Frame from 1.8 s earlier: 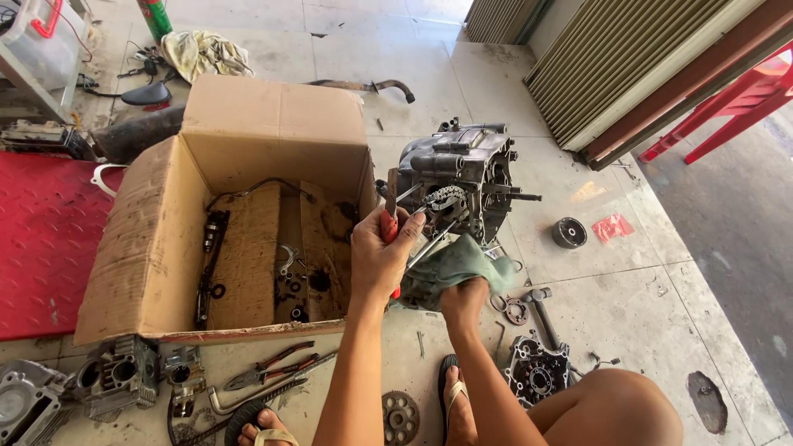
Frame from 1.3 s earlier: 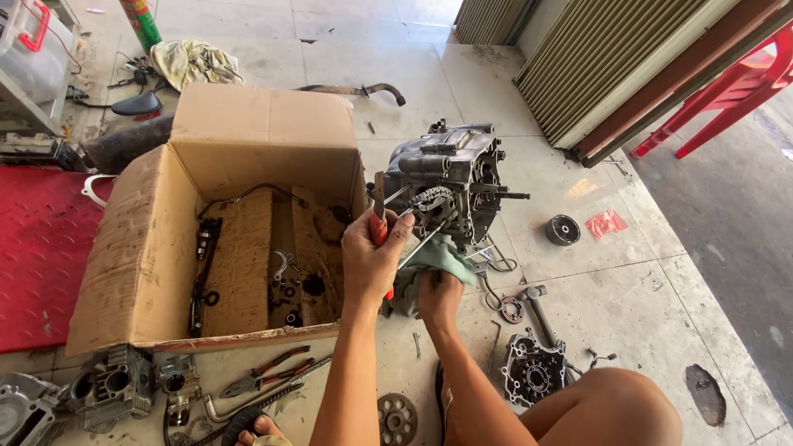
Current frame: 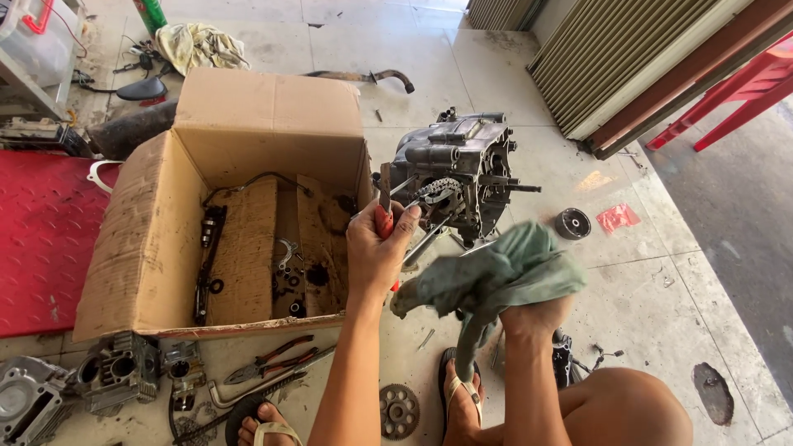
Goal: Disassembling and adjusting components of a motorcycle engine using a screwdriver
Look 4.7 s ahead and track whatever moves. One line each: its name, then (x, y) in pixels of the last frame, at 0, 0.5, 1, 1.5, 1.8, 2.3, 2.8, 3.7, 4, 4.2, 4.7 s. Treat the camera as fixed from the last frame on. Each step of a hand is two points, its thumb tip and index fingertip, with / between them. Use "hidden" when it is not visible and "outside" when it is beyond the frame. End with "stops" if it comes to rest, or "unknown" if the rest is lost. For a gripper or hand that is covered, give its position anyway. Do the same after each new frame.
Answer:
red utility knife: (384, 217) (414, 235) (538, 269) (570, 262) (559, 266) (551, 261) (517, 229) (506, 223) (506, 186) (494, 174) (487, 178)
green rag: (496, 275) (446, 321) (444, 315) stops
metal timing chain: (437, 192) (438, 196) (449, 190) (428, 188) (442, 212) stops
left hand: (415, 214)/(405, 228) (445, 225)/(432, 239) (454, 205)/(450, 204) (417, 188)/(412, 185) (439, 238)/(420, 240) (457, 240)/(411, 213) (448, 233)/(417, 208) (443, 231)/(420, 214) (445, 236)/(422, 214) (444, 239)/(417, 215) (425, 225)/(425, 203)
right hand: (450, 247)/(453, 244) (447, 283)/(454, 283) (517, 311)/(514, 282) (547, 296)/(548, 268) (539, 295)/(539, 270) (540, 297)/(544, 267) (525, 249)/(517, 217) (524, 230)/(498, 216) (521, 191)/(502, 186) (512, 177)/(494, 180) (506, 188)/(484, 182)

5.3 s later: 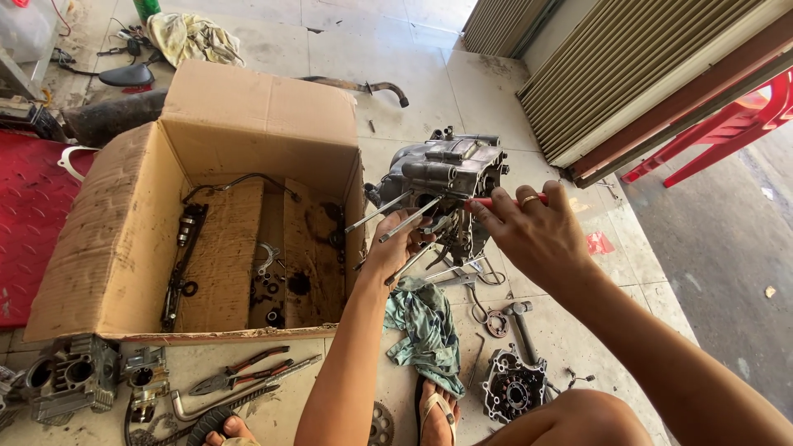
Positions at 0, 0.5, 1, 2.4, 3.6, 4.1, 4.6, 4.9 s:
red utility knife: (491, 203) (542, 219) (559, 233) (535, 252) (501, 267) stops
left hand: (419, 219)/(422, 212) (400, 240)/(403, 228) (374, 212)/(371, 202) (395, 206)/(419, 196) (391, 209)/(394, 208) (403, 202)/(425, 189) (401, 203)/(422, 195) (402, 202)/(413, 199)
right hand: (507, 209)/(480, 200) (551, 235)/(547, 209) (556, 257)/(575, 214) (534, 279)/(535, 237) (507, 290)/(496, 250) stops

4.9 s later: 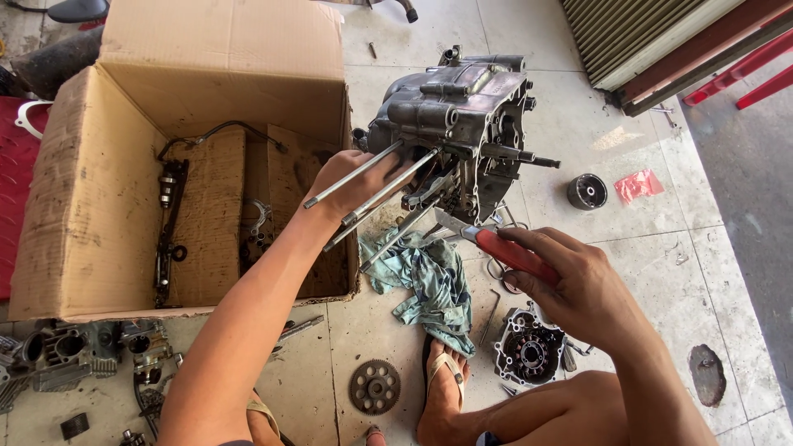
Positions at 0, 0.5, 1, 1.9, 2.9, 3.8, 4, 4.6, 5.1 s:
red utility knife: (508, 253) (530, 219) (514, 197) (516, 163) (523, 182) (541, 121) (515, 181) (570, 234) (582, 249)
left hand: (395, 162)/(408, 159) (335, 169)/(329, 167) (428, 203)/(401, 154) (390, 196)/(381, 188) (394, 195)/(389, 193) (396, 202)/(392, 196) (398, 196)/(394, 194) (431, 131)/(436, 153) (432, 140)/(429, 160)
right hand: (513, 282)/(504, 236) (517, 247)/(520, 199) (513, 199)/(504, 189) (514, 162)/(510, 165) (510, 184)/(506, 180) (542, 107)/(539, 101) (498, 187)/(503, 172) (522, 231)/(542, 209) (538, 247)/(551, 225)

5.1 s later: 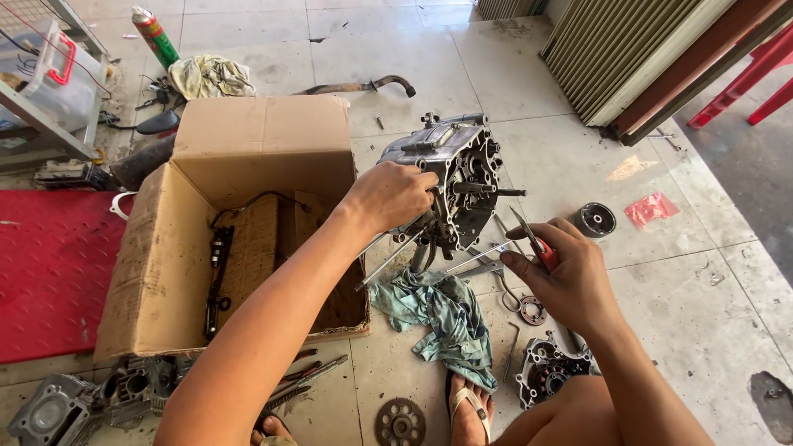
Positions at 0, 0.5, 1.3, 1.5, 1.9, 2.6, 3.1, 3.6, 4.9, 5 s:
red utility knife: (543, 251) (537, 258) (476, 226) (468, 221) (469, 220) (482, 225) (486, 219) (485, 224) (488, 215) (488, 225)
left hand: (413, 181)/(414, 198) (414, 173)/(415, 184) (410, 229)/(387, 207) (410, 228)/(387, 214) (411, 228)/(388, 214) stops
right hand: (505, 255)/(513, 235) (501, 266)/(524, 222) (468, 225)/(461, 219) (462, 222)/(460, 218) (462, 220)/(460, 214) (473, 224)/(467, 214) (473, 212)/(471, 213) (469, 216)/(466, 214) stops

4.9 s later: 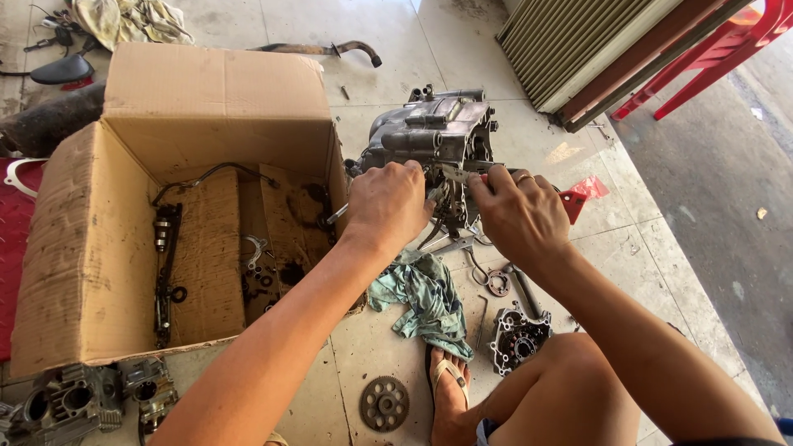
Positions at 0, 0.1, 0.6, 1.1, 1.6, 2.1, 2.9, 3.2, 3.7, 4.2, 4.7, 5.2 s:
red utility knife: (508, 190) (507, 199) (505, 194) (506, 178) (504, 199) (506, 194) (495, 104) (494, 103) (504, 99) (492, 108) (501, 103) (518, 101)
left hand: (434, 206)/(406, 194) (433, 202)/(406, 191) (431, 203)/(407, 191) (429, 203)/(407, 192) (429, 201)/(405, 190) (431, 202)/(405, 190) (425, 203)/(403, 189) (424, 203)/(406, 190) stops
right hand: (488, 187)/(484, 185) (489, 191)/(485, 190) (487, 189)/(481, 185) (489, 179)/(483, 174) (488, 188)/(481, 184) (492, 191)/(487, 189) (477, 135)/(471, 142) (482, 136)/(471, 145) (484, 142)/(477, 145) (487, 139)/(469, 148) (492, 134)/(474, 147) (503, 137)/(489, 148)

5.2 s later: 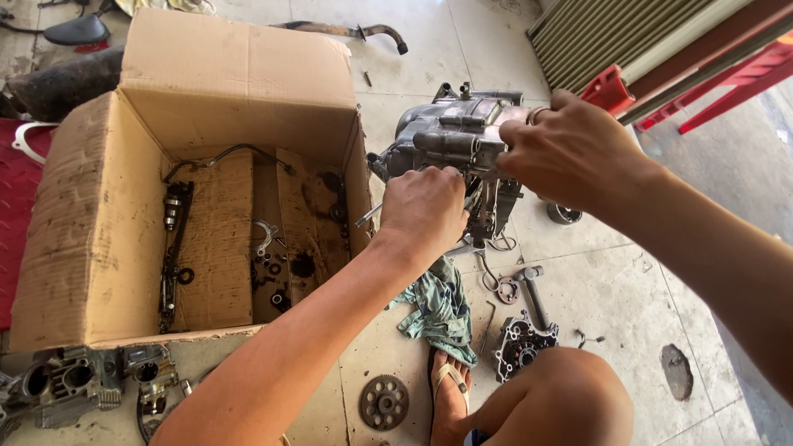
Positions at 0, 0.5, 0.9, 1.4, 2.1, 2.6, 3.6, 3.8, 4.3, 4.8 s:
red utility knife: (572, 118) (548, 132) (560, 133) (555, 130) (554, 134) (563, 146) (577, 135) (565, 156) (569, 143) (565, 142)
right hand: (550, 153)/(532, 162) (542, 157)/(523, 165) (546, 160)/(525, 165) (546, 160)/(525, 163) (545, 161)/(523, 164) (538, 166)/(520, 164) (541, 157)/(527, 158) (531, 172)/(519, 172) (535, 165)/(522, 166) (533, 166)/(517, 165)

